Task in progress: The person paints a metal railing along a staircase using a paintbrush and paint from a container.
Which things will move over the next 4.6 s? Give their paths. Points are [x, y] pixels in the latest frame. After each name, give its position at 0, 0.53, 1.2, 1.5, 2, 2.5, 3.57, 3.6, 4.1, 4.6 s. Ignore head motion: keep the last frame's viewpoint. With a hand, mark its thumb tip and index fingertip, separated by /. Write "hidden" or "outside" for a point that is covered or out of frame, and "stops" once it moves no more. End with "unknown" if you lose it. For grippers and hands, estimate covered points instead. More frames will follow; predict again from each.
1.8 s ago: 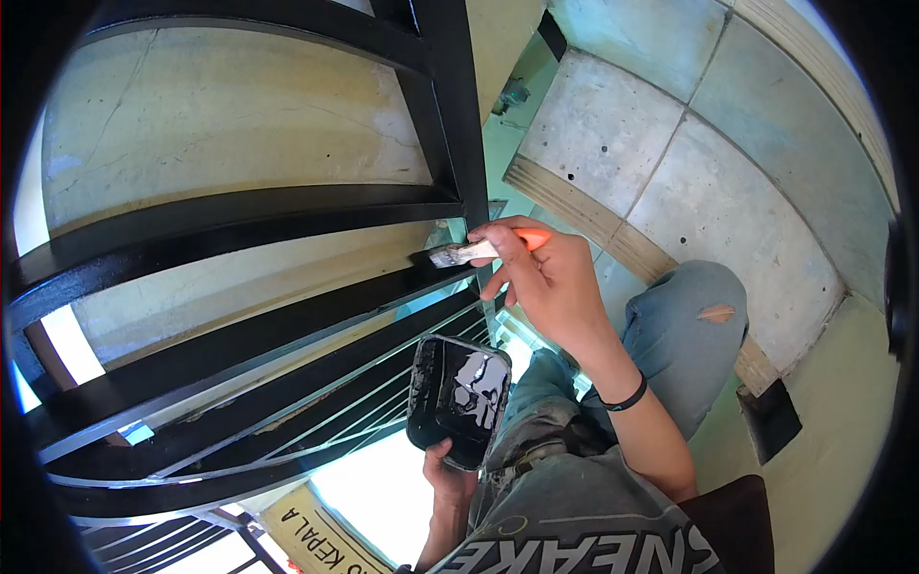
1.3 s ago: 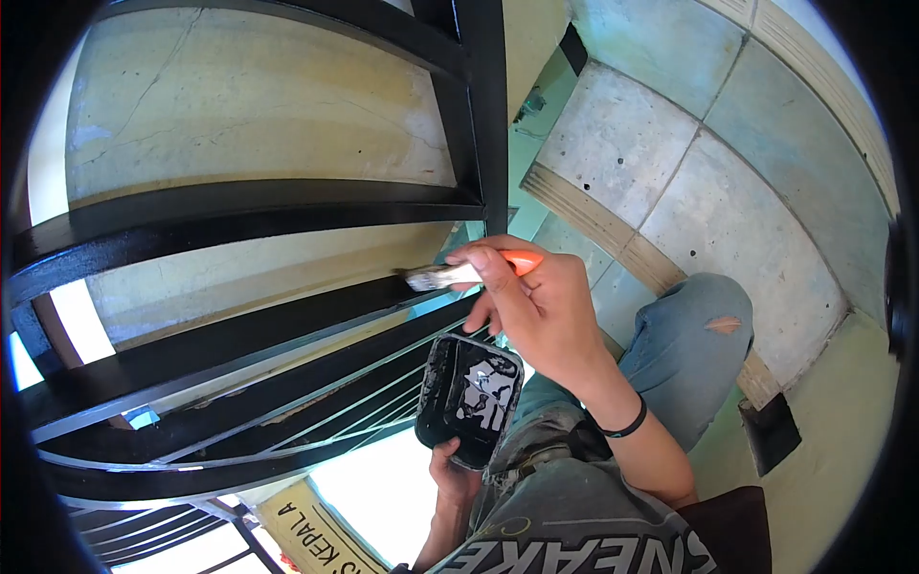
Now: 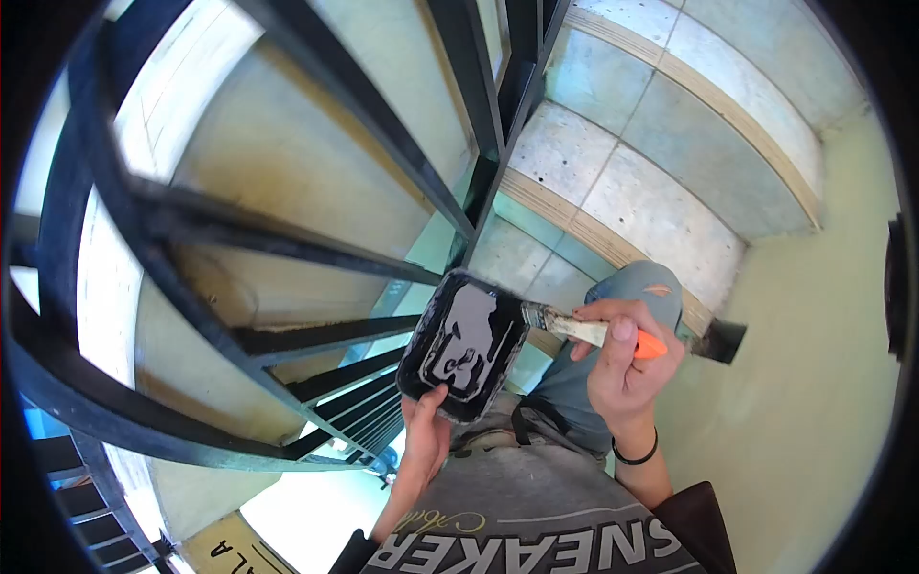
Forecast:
orange-tipped paintbrush: [577, 329] [551, 495] [484, 505] [463, 526] [456, 572] [510, 528] [574, 412] [576, 404] [289, 325] [56, 319]
black plastic paint container: [462, 346] [481, 408] [450, 442] [431, 457] [402, 448] [380, 438] [383, 409] [384, 405] [371, 353] [380, 436]
left hand: [444, 388]/[428, 353] [442, 444]/[436, 400] [415, 475]/[411, 430] [398, 489]/[398, 441] [372, 481]/[376, 427] [351, 469]/[363, 424] [351, 445]/[366, 394] [353, 442]/[367, 392] [355, 400]/[356, 341] [363, 470]/[362, 421]
right hand: [612, 309]/[586, 311] [593, 491]/[563, 476] [502, 501]/[507, 504] [475, 525]/[486, 523] outside/[475, 569] [576, 573]/[531, 511] [663, 436]/[593, 397] [664, 427]/[595, 390] [224, 420]/[325, 235] [126, 343]/[48, 334]

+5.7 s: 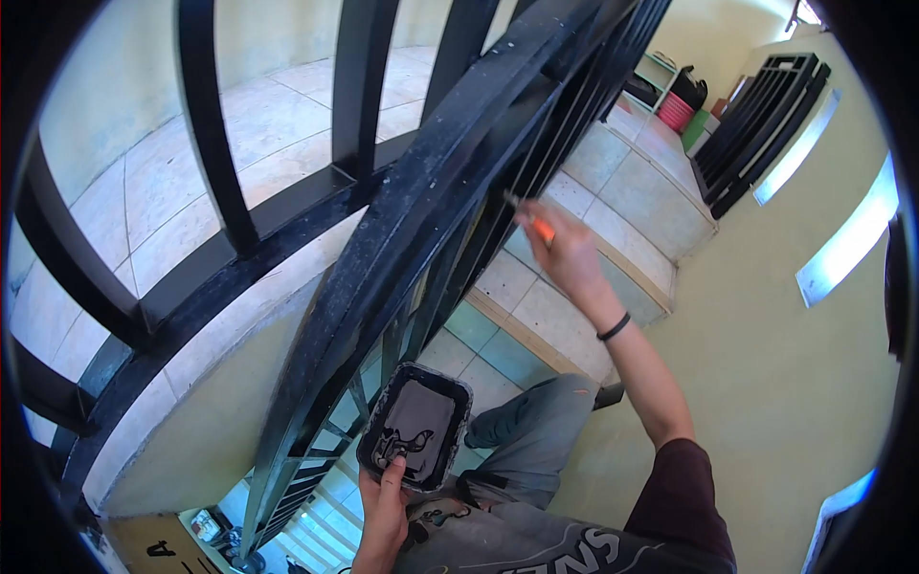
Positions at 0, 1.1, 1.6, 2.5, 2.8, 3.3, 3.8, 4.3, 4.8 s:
orange-tipped paintbrush: [528, 214] [492, 266] [494, 271] [541, 197] [562, 188] [564, 160] [566, 174] [576, 166] [559, 172]
black plastic paint container: [415, 426] [412, 439] [411, 438] [420, 439] [424, 437] [432, 439] [436, 441] [446, 434] [459, 431]
left hand: [401, 459]/[388, 436] [396, 469]/[384, 446] [395, 471]/[383, 449] [401, 473]/[385, 448] [406, 471]/[389, 444] [412, 471]/[396, 444] [418, 474]/[400, 446] [431, 463]/[413, 440] [452, 449]/[428, 439]
right hand: [518, 226]/[527, 210] [489, 274]/[495, 260] [488, 280]/[497, 264] [545, 229]/[548, 205] [567, 219]/[566, 191] [576, 196]/[569, 172] [571, 212]/[570, 186] [571, 202]/[579, 184] [553, 212]/[556, 190]

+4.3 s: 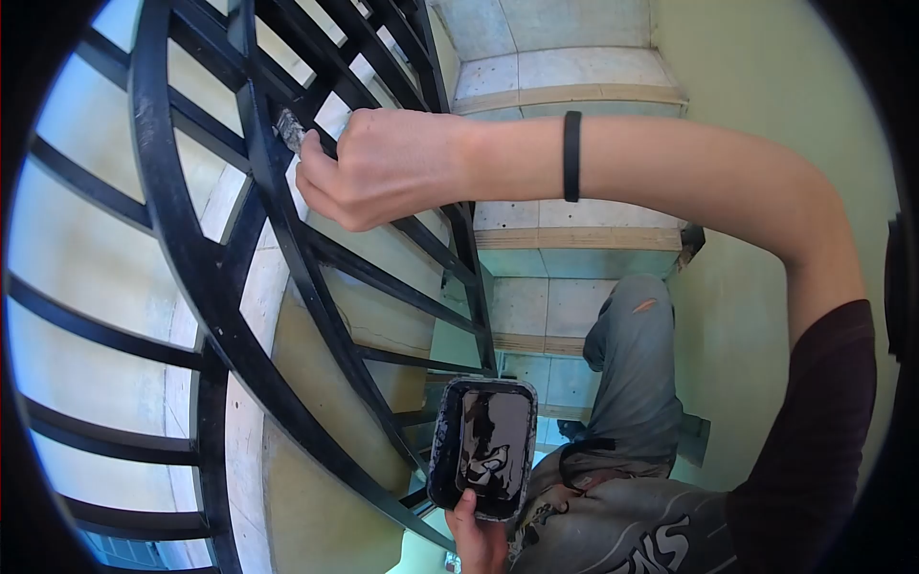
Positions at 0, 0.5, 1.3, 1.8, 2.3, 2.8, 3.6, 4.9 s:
orange-tipped paintbrush: [300, 145] [309, 161] [322, 190] [358, 205] [332, 228] [361, 234] [364, 250] [312, 184]
black plastic paint container: [482, 446] [502, 430] [508, 435] [511, 446] [507, 450] [505, 455] hidden [491, 458]
left hand: [468, 490]/[458, 465] [488, 464]/[479, 451] [496, 472]/[485, 454] [496, 485]/[485, 465] [496, 491]/[484, 465] [495, 497]/[490, 472] unknown
right hand: [347, 171]/[327, 149] [355, 192]/[333, 172] [369, 220]/[346, 202] [399, 236]/[376, 217] [378, 254]/[345, 238] [407, 253]/[379, 243] [407, 268]/[381, 259] [336, 211]/[300, 189]

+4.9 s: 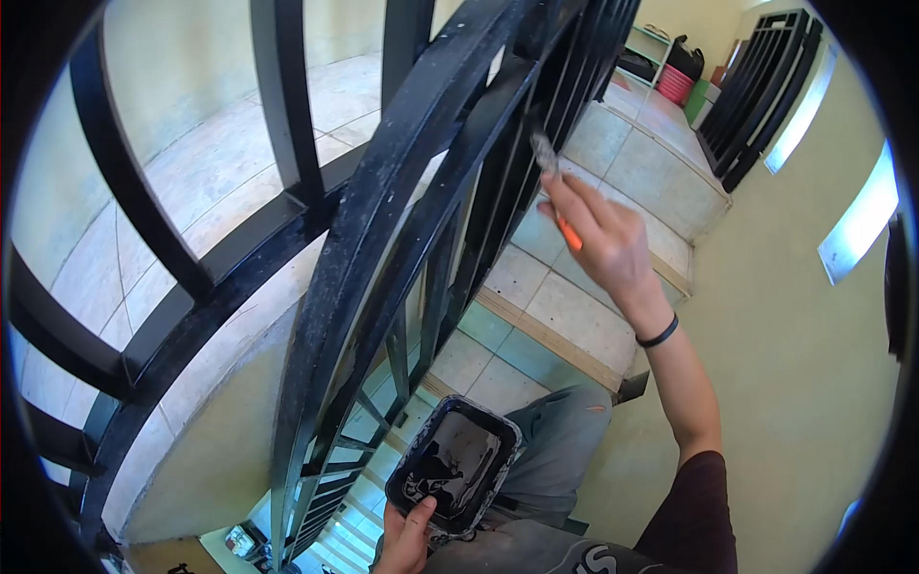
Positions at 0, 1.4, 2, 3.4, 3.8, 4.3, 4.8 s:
orange-tipped paintbrush: [553, 182] [501, 250] [477, 287] [466, 299] [475, 290] [483, 298] [485, 289]
black plastic paint container: [454, 465] [457, 464] [421, 468] [416, 458] [418, 458] [424, 459] [434, 461]
left hand: [432, 499]/[424, 475] [436, 500]/[420, 470] [403, 504]/[387, 474] [400, 497]/[382, 466] [399, 496]/[382, 463] [404, 496]/[385, 463] [416, 495]/[395, 462]
right hand: [541, 210]/[549, 179] [508, 284]/[502, 263] [472, 299]/[475, 282] [461, 309]/[468, 297] [467, 305]/[475, 290] [476, 312]/[483, 294] [478, 307]/[485, 287]

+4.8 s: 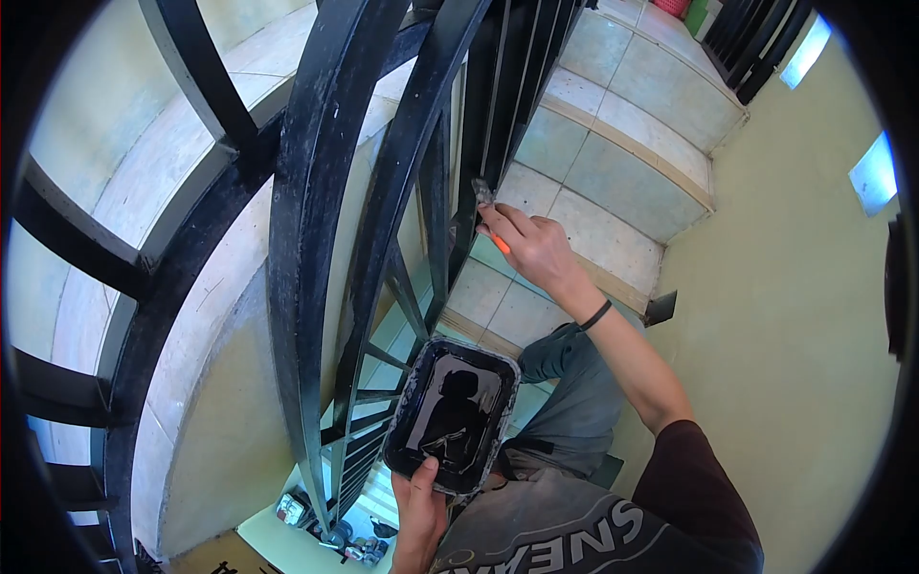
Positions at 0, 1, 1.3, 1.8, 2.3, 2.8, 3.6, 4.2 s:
orange-tipped paintbrush: [488, 212] [478, 246] [480, 247] [466, 237] [467, 232] [483, 228] [463, 255] [606, 275]
black plastic paint container: [452, 416] [469, 399] [467, 402] [470, 403] [467, 407] [469, 419] [464, 410] [518, 381]
left hand: [435, 459]/[412, 422] [448, 445]/[426, 408] [448, 445]/[428, 411] [444, 448]/[428, 410] [442, 455]/[427, 419] [446, 466]/[427, 426] [443, 456]/[426, 421] [495, 415]/[480, 385]
right hand: [483, 233]/[488, 210] [477, 260]/[479, 241] [478, 261]/[480, 244] [466, 254]/[467, 235] [459, 248]/[464, 229] [478, 248]/[481, 226] [460, 273]/[461, 256] [609, 284]/[610, 272]

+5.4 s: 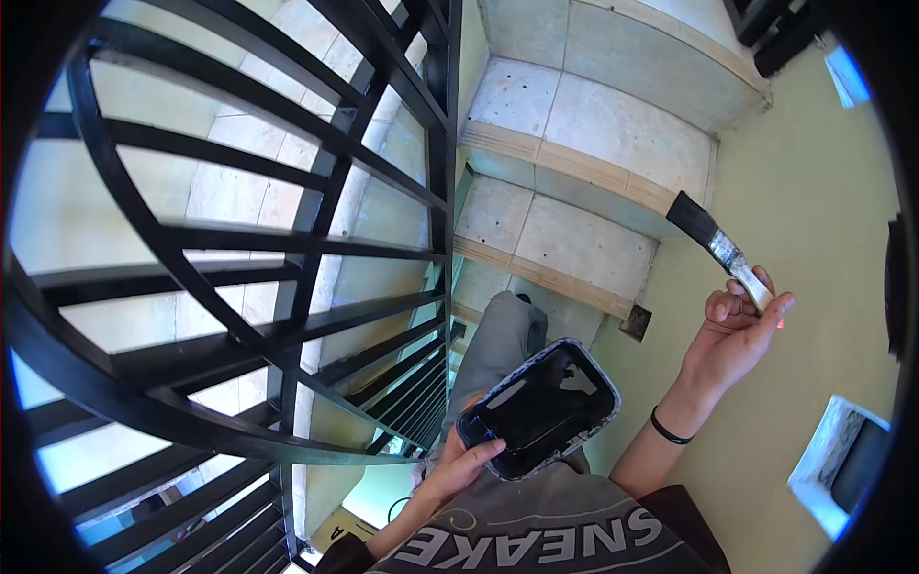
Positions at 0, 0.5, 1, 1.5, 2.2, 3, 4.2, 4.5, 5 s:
orange-tipped paintbrush: [737, 264] [857, 143] hidden hidden hidden hidden hidden hidden hidden
black plastic paint container: [538, 410] [637, 392] [766, 57] hidden hidden hidden hidden hidden hidden
left hand: [502, 445]/[495, 395] [552, 470]/[537, 324] [761, 12]/[614, 19] unknown

